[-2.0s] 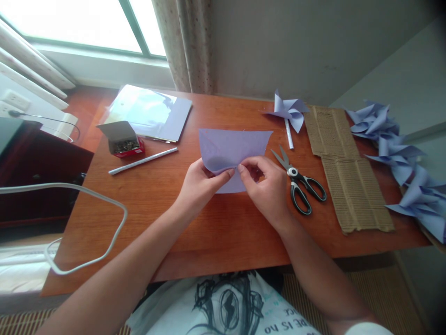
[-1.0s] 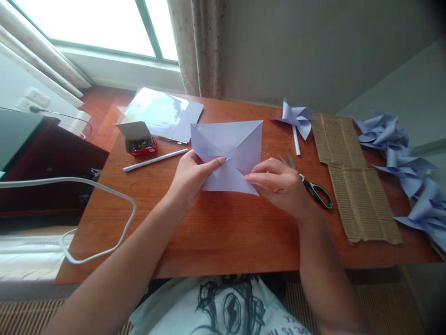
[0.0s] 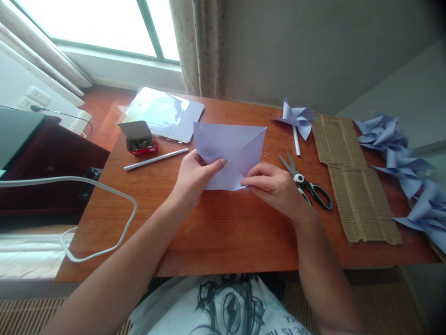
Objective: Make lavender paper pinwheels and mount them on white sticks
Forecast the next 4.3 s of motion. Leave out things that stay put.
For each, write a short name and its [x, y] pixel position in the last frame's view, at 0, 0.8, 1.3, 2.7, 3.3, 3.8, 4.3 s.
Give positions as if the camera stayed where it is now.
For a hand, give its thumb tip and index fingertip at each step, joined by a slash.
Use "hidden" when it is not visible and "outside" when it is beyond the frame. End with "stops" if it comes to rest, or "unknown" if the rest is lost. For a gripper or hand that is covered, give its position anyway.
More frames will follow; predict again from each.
lavender paper pinwheel: [229, 157] [238, 160] [240, 161] [242, 164] [232, 162] stops
left hand: [230, 161]/[223, 154] [241, 172]/[234, 167] [243, 173]/[235, 168] [241, 169]/[234, 163] [243, 172]/[236, 164] stops
right hand: [248, 185]/[240, 187] [245, 174]/[243, 177] [246, 174]/[245, 177] [274, 156]/[280, 149] [252, 173]/[244, 173] stops

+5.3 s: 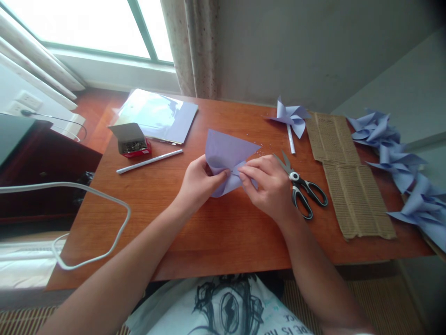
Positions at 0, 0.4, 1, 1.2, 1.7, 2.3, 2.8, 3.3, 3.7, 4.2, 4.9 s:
lavender paper pinwheel: [228, 162] [242, 177] [238, 173] [237, 173] [239, 175] [236, 175] [235, 174] [233, 167] [240, 172] stops
left hand: [233, 174]/[226, 168] [239, 183]/[240, 181] [236, 179]/[233, 175] [235, 179]/[232, 176] [233, 180]/[233, 176] [239, 178]/[233, 173] [241, 179]/[233, 170] [234, 171]/[228, 163] [240, 177]/[237, 169] [242, 181]/[241, 172] [239, 176]/[239, 169]
right hand: [244, 175]/[237, 173] [251, 167]/[257, 141] [244, 171]/[247, 173] [248, 167]/[250, 158] [253, 164]/[250, 162] [243, 174]/[243, 173] [243, 172]/[240, 175] [260, 161]/[257, 162] [243, 180]/[242, 174] stops

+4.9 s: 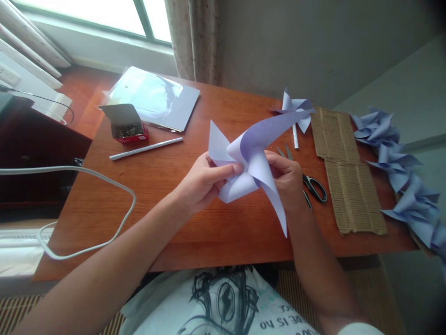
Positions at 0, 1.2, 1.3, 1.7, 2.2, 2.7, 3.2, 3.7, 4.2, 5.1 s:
lavender paper pinwheel: [247, 166] [236, 151] [235, 151] [236, 152] [236, 152] [234, 153] [235, 154] [239, 157] [244, 156] [238, 153]
left hand: [246, 167]/[245, 160] [241, 158]/[231, 151] [242, 158]/[231, 152] [244, 158]/[233, 152] [245, 160]/[235, 150] [244, 162]/[237, 153] [241, 160]/[230, 151] [246, 165]/[232, 151] [244, 160]/[231, 145] [243, 166]/[247, 159]
right hand: [250, 174]/[250, 167] [246, 161]/[244, 161] [246, 161]/[244, 161] [246, 161]/[243, 161] [250, 160]/[243, 159] [248, 161]/[243, 161] [265, 157]/[259, 156] [252, 164]/[249, 156] [246, 162]/[253, 170] [254, 170]/[239, 151]

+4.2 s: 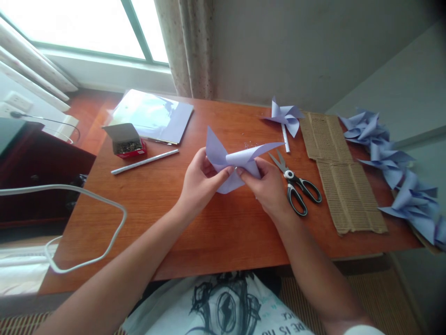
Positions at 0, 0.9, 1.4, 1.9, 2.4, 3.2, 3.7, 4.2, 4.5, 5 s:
lavender paper pinwheel: [235, 164] [228, 161] [230, 166] [234, 163] [234, 162] [247, 170] [247, 167] [248, 168] [242, 163] [226, 167]
small metal thumbtack: [236, 168] hidden hidden hidden hidden hidden hidden [250, 166] hidden hidden
left hand: [233, 167]/[222, 154] [232, 173]/[237, 167] [237, 178]/[241, 173] [229, 175]/[233, 179] [227, 178]/[235, 184] [200, 162]/[209, 149] [198, 162]/[206, 149] [201, 162]/[209, 151] [215, 164]/[226, 161] [232, 176]/[237, 164]
right hand: [237, 169]/[244, 176] [244, 176]/[228, 160] [242, 166]/[237, 168] [247, 162]/[245, 167] [247, 162]/[244, 166] [253, 165]/[249, 172] [253, 166]/[247, 174] [253, 164]/[246, 172] [250, 162]/[248, 171] [241, 169]/[238, 172]

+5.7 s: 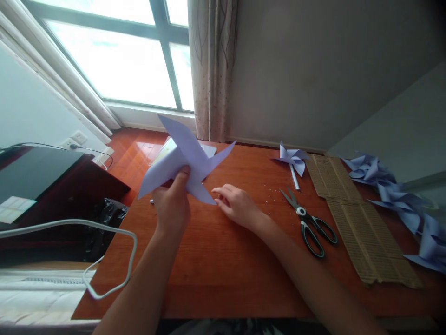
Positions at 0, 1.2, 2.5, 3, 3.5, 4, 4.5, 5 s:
lavender paper pinwheel: [188, 165] [216, 174] [220, 179] [219, 179] [223, 181] [226, 181] [228, 182] [229, 183]
white stick: [152, 202] [274, 184] [275, 203] [261, 207] [257, 207] stops
left hand: [191, 167]/[186, 161] [220, 180]/[213, 176] [225, 183]/[219, 180] [224, 182]/[219, 180] [227, 185]/[222, 183] [229, 185]/[224, 184] [232, 187]/[226, 187] [233, 188]/[228, 188]
right hand: [219, 198]/[213, 192] [261, 198]/[257, 204] [263, 213]/[248, 211] [252, 215]/[247, 201] [251, 214]/[239, 200] [248, 213]/[242, 202] [249, 203]/[250, 206] [244, 209]/[249, 207]

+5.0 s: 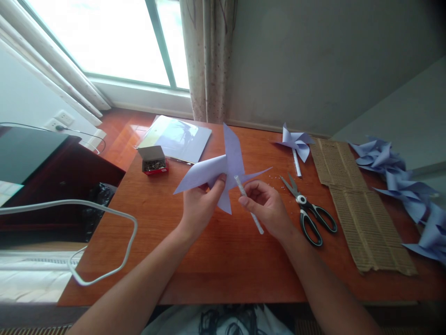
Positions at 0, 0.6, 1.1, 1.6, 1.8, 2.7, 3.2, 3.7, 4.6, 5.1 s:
lavender paper pinwheel: [222, 169] [223, 171] [224, 171] [225, 172] [225, 172] [235, 182] [236, 184] [234, 181] [243, 179] [249, 179]
white stick: [249, 205] [261, 203] [260, 209] [262, 211] [258, 212] [230, 218] [231, 216] [239, 212] [252, 201] [256, 203]
left hand: [226, 175]/[220, 175] [226, 175]/[222, 177] [227, 176]/[222, 177] [228, 176]/[223, 179] [228, 177]/[224, 180] [236, 188]/[240, 183] [236, 190]/[240, 184] [235, 189]/[236, 189] [251, 205]/[250, 177] [254, 211]/[257, 185]
right hand: [237, 199]/[244, 196] [258, 181]/[237, 193] [252, 187]/[241, 195] [252, 187]/[245, 192] [250, 188]/[246, 193] [239, 198]/[238, 195] [238, 198]/[236, 195] [242, 197]/[239, 200] [254, 186]/[250, 189] [256, 184]/[251, 187]

